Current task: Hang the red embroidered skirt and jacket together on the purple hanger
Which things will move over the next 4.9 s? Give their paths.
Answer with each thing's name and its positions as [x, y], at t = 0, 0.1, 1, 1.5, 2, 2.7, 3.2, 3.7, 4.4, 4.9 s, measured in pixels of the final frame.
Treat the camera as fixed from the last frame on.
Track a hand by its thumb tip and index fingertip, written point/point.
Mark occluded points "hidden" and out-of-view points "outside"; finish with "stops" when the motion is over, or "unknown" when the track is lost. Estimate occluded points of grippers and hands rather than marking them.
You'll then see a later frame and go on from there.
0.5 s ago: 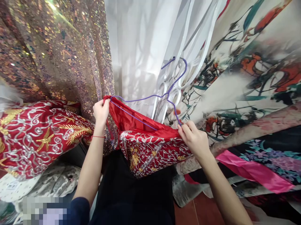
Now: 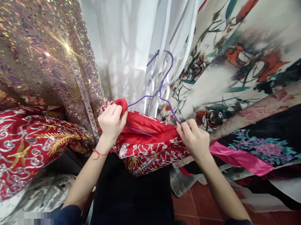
purple wire hanger: [159, 94] [159, 91] [158, 90] [159, 92] [160, 92] [160, 92] [169, 92] [174, 90] [168, 89] [155, 85]
red embroidered skirt: [146, 144] [146, 142] [145, 140] [144, 139] [142, 140] [143, 138] [143, 143] [142, 145] [145, 146] [146, 149]
left hand: [121, 105]/[115, 115] [109, 104]/[107, 117] [100, 102]/[103, 107] [108, 108]/[110, 111] [115, 114]/[111, 106] [115, 106]/[116, 101] [123, 124]/[130, 119] [141, 128]/[131, 130] [136, 122]/[127, 127] [124, 114]/[114, 118]
right hand: [176, 122]/[181, 130] [177, 119]/[183, 126] [164, 135]/[167, 129] [148, 154]/[143, 144] [136, 108]/[134, 111] [129, 111]/[117, 112] [114, 92]/[122, 100] [115, 69]/[112, 80] [170, 143]/[170, 136] [189, 156]/[188, 160]

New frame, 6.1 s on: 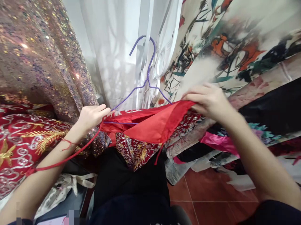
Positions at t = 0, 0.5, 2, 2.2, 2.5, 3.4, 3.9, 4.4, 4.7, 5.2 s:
red embroidered skirt: [143, 134] [134, 136] [133, 136] [133, 137] [134, 135] [136, 132] [134, 132] [132, 133] stops
left hand: [113, 112]/[102, 116] [94, 110]/[89, 103] unknown
right hand: [185, 103]/[183, 106] [167, 110]/[160, 95] [166, 110]/[159, 97] [166, 110]/[159, 96] [167, 109]/[160, 96] [154, 108]/[165, 92] [125, 110]/[128, 111] [120, 107]/[109, 109] [116, 101]/[116, 105] [103, 75]/[106, 75]

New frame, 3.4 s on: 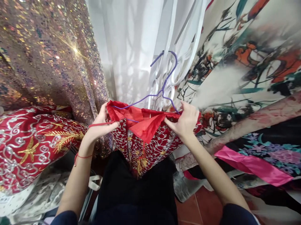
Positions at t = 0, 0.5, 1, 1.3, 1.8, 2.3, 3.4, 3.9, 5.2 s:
red embroidered skirt: [147, 139] [145, 140] [143, 140] [143, 140] [142, 139] [151, 135] [154, 134] stops
left hand: [119, 118]/[113, 102] [118, 112]/[114, 109] [121, 110]/[115, 112] [122, 111]/[116, 114] [121, 113]/[115, 116] [121, 113]/[115, 117] [125, 149]/[125, 149] [128, 147]/[130, 145] [121, 112]/[119, 105]
right hand: [167, 115]/[180, 100] [137, 117]/[140, 117] [132, 113]/[122, 114] [129, 107]/[128, 110] [119, 82]/[121, 82] [129, 142]/[130, 144] [125, 145]/[126, 149] [125, 130]/[125, 134] [129, 117]/[128, 114]

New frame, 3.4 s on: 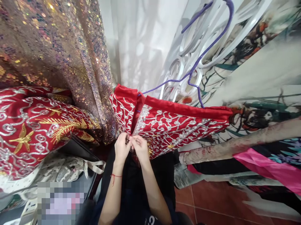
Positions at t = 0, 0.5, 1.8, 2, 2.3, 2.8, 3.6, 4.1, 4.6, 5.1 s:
left hand: [129, 140]/[129, 140] [132, 138]/[134, 136] [128, 99]/[126, 91] [138, 91]/[133, 87] [135, 100]/[136, 101] [123, 116]/[118, 110] [122, 90]/[121, 87] [118, 87]/[118, 92] [117, 95]/[110, 94] [135, 124]/[134, 125]
right hand: [130, 137]/[131, 140] [132, 122]/[131, 126] [139, 107]/[138, 103] [138, 105]/[141, 91] [136, 112]/[133, 107] [144, 127]/[133, 118] [226, 111]/[218, 114] [244, 106]/[235, 108] [225, 114]/[230, 111] [135, 133]/[136, 128]

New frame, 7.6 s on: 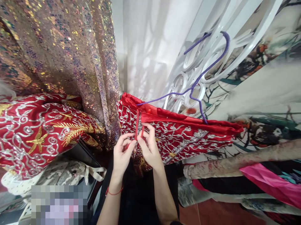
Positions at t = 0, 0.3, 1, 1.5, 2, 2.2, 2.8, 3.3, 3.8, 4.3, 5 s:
red embroidered skirt: [169, 136] [161, 136] [168, 136] [167, 138] [168, 137] [166, 137] [160, 138] [162, 140] [161, 139] [160, 138] [158, 137]
left hand: [135, 140]/[133, 136] [120, 117]/[121, 116] [140, 116]/[139, 114] [136, 113]/[135, 115] [135, 110]/[135, 113] [132, 106]/[132, 106] [124, 104]/[125, 109] [143, 127]/[141, 126] [142, 119]/[140, 120] [129, 105]/[127, 106] [126, 101]/[125, 102]
right hand: [138, 138]/[141, 124] [168, 131]/[170, 129] [145, 118]/[148, 111] [142, 114]/[139, 117] [144, 113]/[143, 116] [154, 112]/[152, 117] [156, 119]/[156, 127] [144, 119]/[137, 117] [142, 116]/[137, 115] [159, 111]/[155, 112] [167, 113]/[164, 113]

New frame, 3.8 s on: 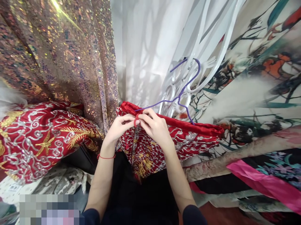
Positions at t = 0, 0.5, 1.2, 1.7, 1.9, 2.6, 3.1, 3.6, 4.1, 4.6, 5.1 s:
red embroidered skirt: [158, 142] [157, 141] [155, 141] [155, 140] [154, 137] [156, 137] [155, 138] [161, 139] [168, 143] stops
red and gold embroidered jacket: [47, 139] [47, 139] [47, 139] [47, 139] [47, 139] [47, 139] [47, 139] [47, 139] [43, 141] [86, 113] [107, 127]
left hand: [140, 123]/[138, 124] [129, 111]/[127, 112] [126, 108]/[125, 108] [124, 108]/[124, 107] [124, 106]/[123, 103] [126, 102]/[126, 106] [123, 104]/[119, 114] [112, 120]/[114, 116] [104, 143]/[108, 145] [65, 146]/[69, 152] [87, 81]/[81, 82]
right hand: [140, 120]/[136, 119] [154, 116]/[151, 116] [161, 118]/[159, 118] [166, 123]/[161, 122] [215, 132]/[210, 129] [220, 130]/[212, 132] [216, 125]/[211, 127] [137, 131]/[135, 122] [52, 135]/[49, 133] [114, 79]/[109, 83] [122, 116]/[124, 116]

